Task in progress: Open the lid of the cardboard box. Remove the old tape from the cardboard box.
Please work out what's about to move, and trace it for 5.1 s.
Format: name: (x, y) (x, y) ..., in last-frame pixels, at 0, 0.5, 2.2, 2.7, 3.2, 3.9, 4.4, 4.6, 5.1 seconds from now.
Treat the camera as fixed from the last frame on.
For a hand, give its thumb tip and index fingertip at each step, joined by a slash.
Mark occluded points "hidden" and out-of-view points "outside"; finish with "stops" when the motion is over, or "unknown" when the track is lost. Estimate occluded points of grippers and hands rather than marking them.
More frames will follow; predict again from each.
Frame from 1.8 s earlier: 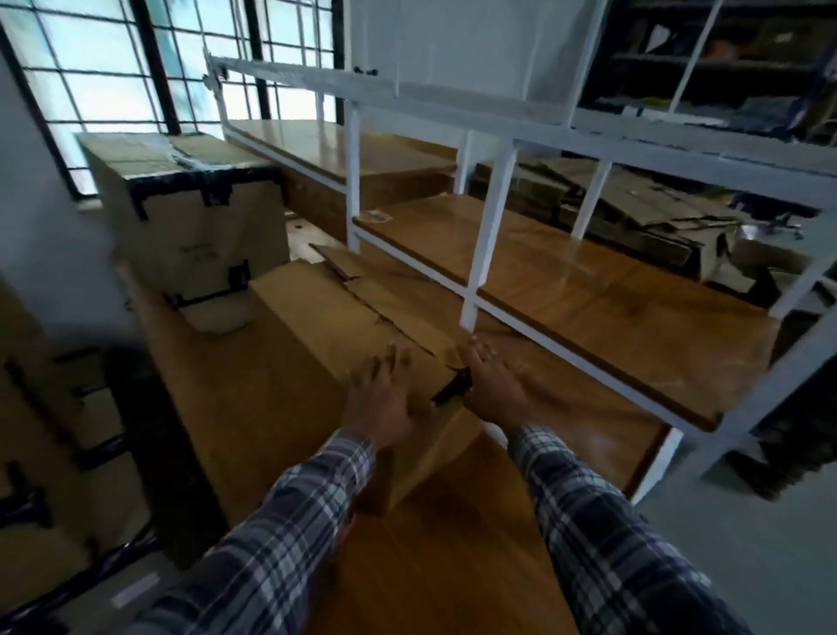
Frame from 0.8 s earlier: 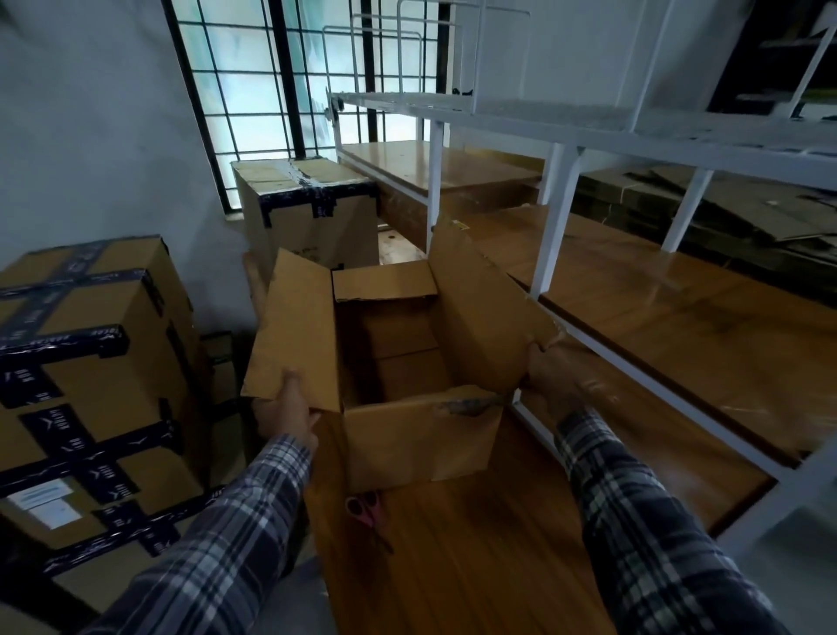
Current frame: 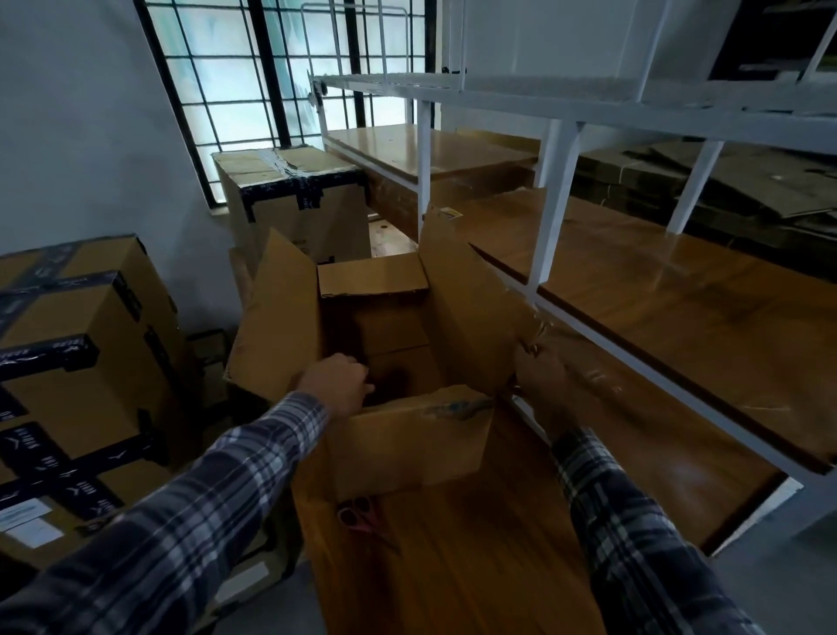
open brown cardboard box: (386, 367) (390, 373) (285, 397) (285, 397) (285, 397) (363, 336) (375, 354) (377, 351) (388, 347)
crumpled scrap of old tape: (464, 407) (464, 407) (464, 407) (464, 407) (464, 407) (464, 407) (473, 398) (477, 398) (480, 388)
left hand: (371, 385)/(358, 385) (405, 381)/(377, 397) unknown
right hand: (506, 329)/(506, 352) (506, 365)/(498, 380) unknown

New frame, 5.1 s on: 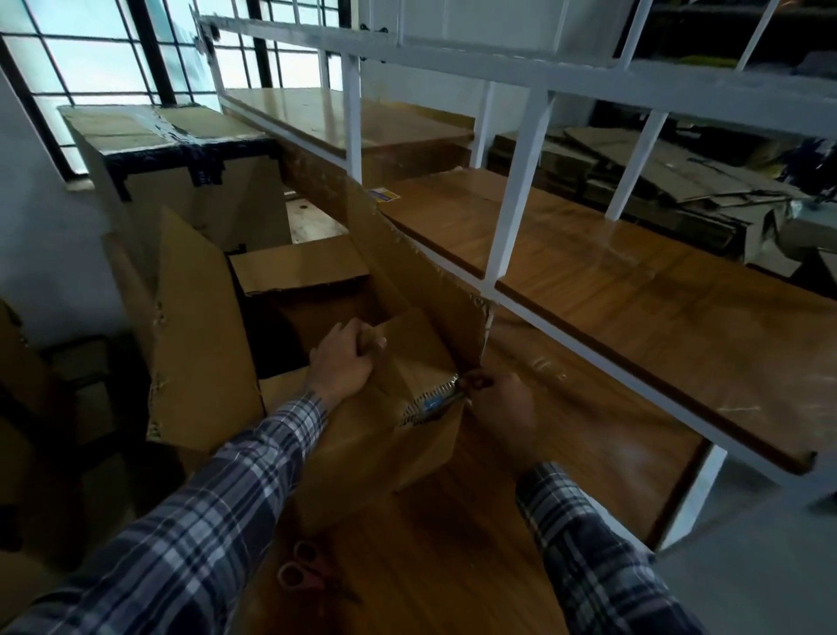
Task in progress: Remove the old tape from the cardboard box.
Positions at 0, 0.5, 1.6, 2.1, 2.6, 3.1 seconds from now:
open brown cardboard box: (327, 360) (326, 360) (316, 355) (303, 359) (314, 370) (314, 370)
crumpled scrap of old tape: (437, 398) (436, 400) (340, 530) (533, 425) (638, 467) (635, 458)
left hand: (384, 338)/(378, 339) (382, 334)/(377, 334) (378, 333)/(371, 336) (421, 408)/(427, 395) (356, 515)/(374, 507) (301, 545)/(328, 535)
right hand: (470, 383)/(460, 376) (463, 389)/(459, 378) (360, 498)/(347, 493) (544, 438)/(545, 436) (623, 473)/(644, 465) (625, 476)/(628, 460)

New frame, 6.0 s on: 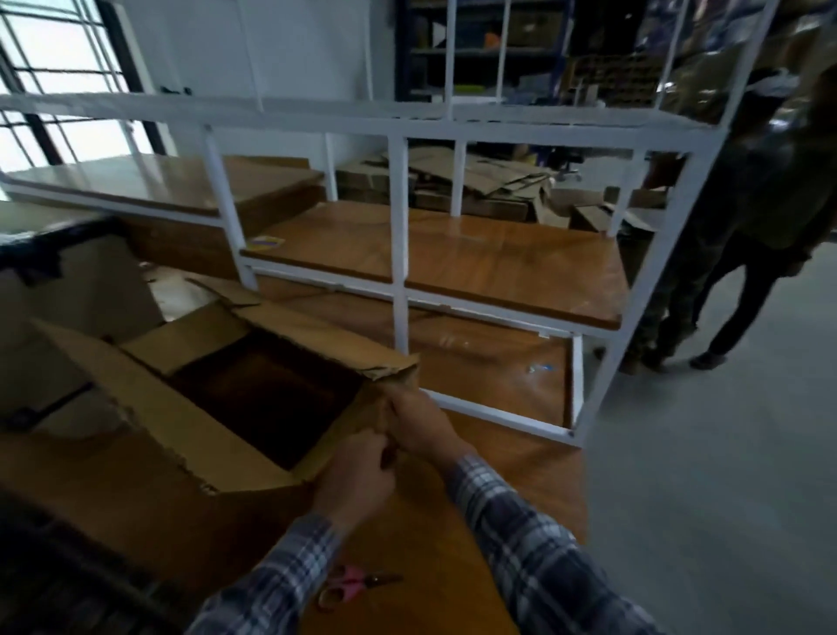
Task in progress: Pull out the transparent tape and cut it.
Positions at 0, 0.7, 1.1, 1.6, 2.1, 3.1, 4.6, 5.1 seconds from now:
open brown cardboard box: (255, 399) (263, 407) (261, 401) (262, 400) (261, 400) (305, 394) stops
left hand: (384, 441)/(388, 441) (356, 394)/(336, 416) (326, 357)/(304, 373) (332, 358)/(320, 366) (324, 376)/(314, 376) outside/(451, 614) outside outside
right hand: (383, 408)/(377, 399) (419, 371)/(406, 349) (417, 375)/(403, 361) (417, 379)/(403, 358) (429, 378)/(414, 354) outside outside outside

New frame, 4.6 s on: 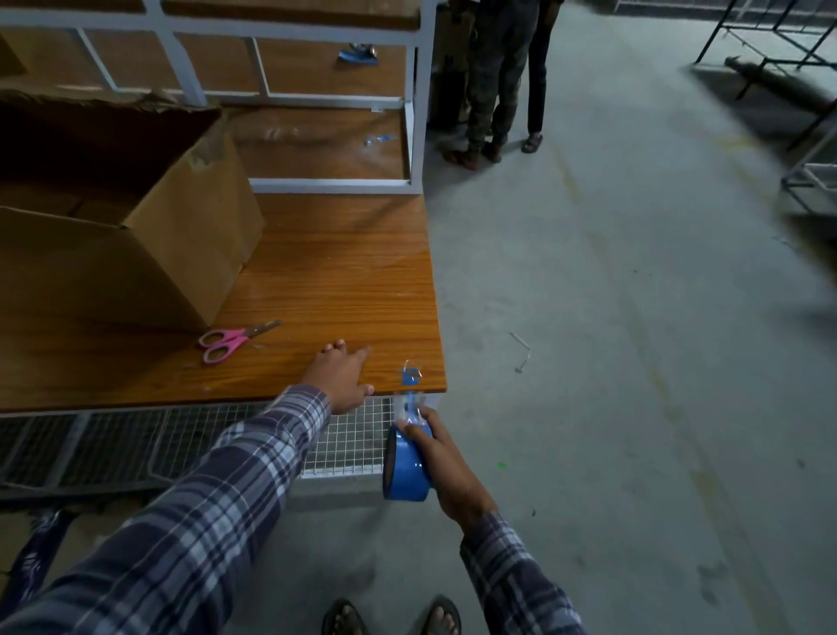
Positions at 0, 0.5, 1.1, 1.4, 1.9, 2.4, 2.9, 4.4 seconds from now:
blue tape roll: (407, 462) (406, 437) (411, 461) (414, 476) (427, 485) (427, 487) (415, 467) (399, 433)
left hand: (371, 389)/(367, 344) (368, 364)/(364, 347) (383, 343)/(393, 381) (398, 351)/(408, 397) (399, 347)/(407, 361) (392, 363)/(394, 363) (389, 313)/(387, 311) (385, 303)/(388, 305)
right hand: (401, 422)/(400, 412) (393, 390)/(396, 379) (392, 416)/(410, 367) (393, 432)/(406, 374) (408, 444)/(418, 389) (407, 456)/(409, 417) (406, 439)/(408, 429) (395, 422)/(394, 398)

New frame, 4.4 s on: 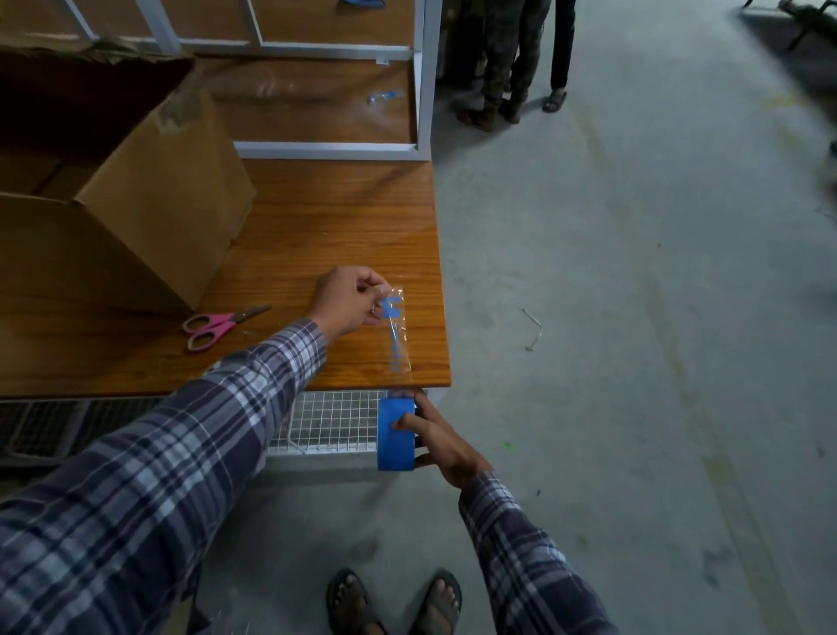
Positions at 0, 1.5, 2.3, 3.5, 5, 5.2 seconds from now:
pink-handled scissors: (217, 325) (217, 325) (217, 325) (217, 325) (337, 376) (343, 375)
left hand: (384, 290)/(387, 292) (397, 296)/(393, 292) (394, 294)/(393, 291) (328, 258)/(338, 238) (322, 389)/(318, 372) (328, 385)/(324, 370)
right hand: (393, 422)/(392, 394) (398, 380)/(399, 393) (394, 365)/(452, 356) (387, 301)/(394, 310) (388, 296)/(393, 303) (391, 295)/(396, 302)

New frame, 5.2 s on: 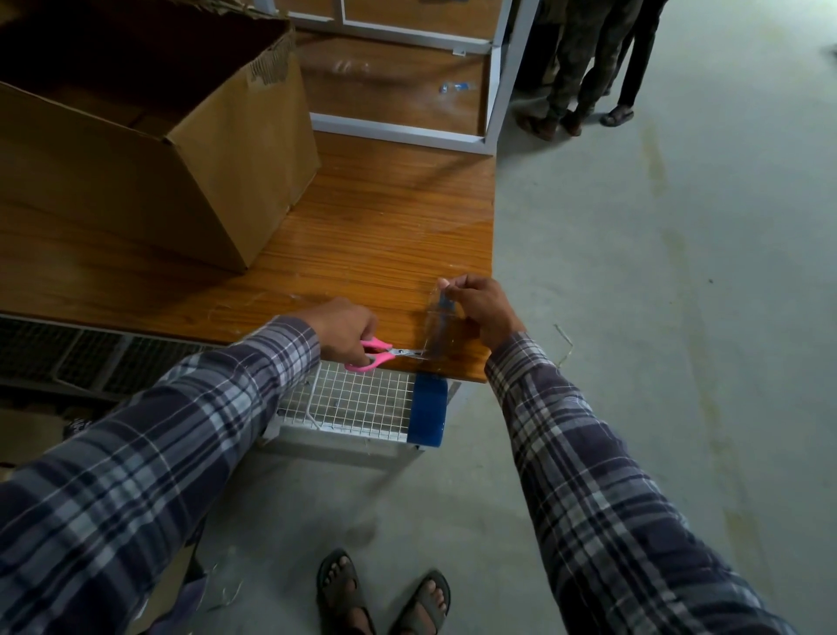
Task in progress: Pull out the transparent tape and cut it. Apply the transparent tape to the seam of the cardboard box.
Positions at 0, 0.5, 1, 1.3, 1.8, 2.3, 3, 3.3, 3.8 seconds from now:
pink-handled scissors: (382, 354) (381, 357) (353, 321) (349, 311) (339, 309) stops
strip of transparent tape: hidden (440, 323) (450, 303) (447, 288) (398, 213) (341, 108) (303, 39) (279, 50) (241, 57)
left hand: (367, 360)/(365, 345) (364, 366)/(361, 352) (335, 323)/(329, 322) (325, 296)/(331, 295) (362, 233)/(358, 229) (288, 126)/(298, 130) (263, 42)/(260, 39) (224, 41)/(228, 42) (190, 73)/(193, 76)
right hand: (441, 281)/(446, 289) (442, 281)/(448, 289) (468, 263)/(459, 272) (464, 248)/(462, 258) (416, 192)/(415, 189) (363, 67)/(369, 70) (324, 31)/(326, 29) (317, 29)/(315, 27) (287, 31)/(269, 26)

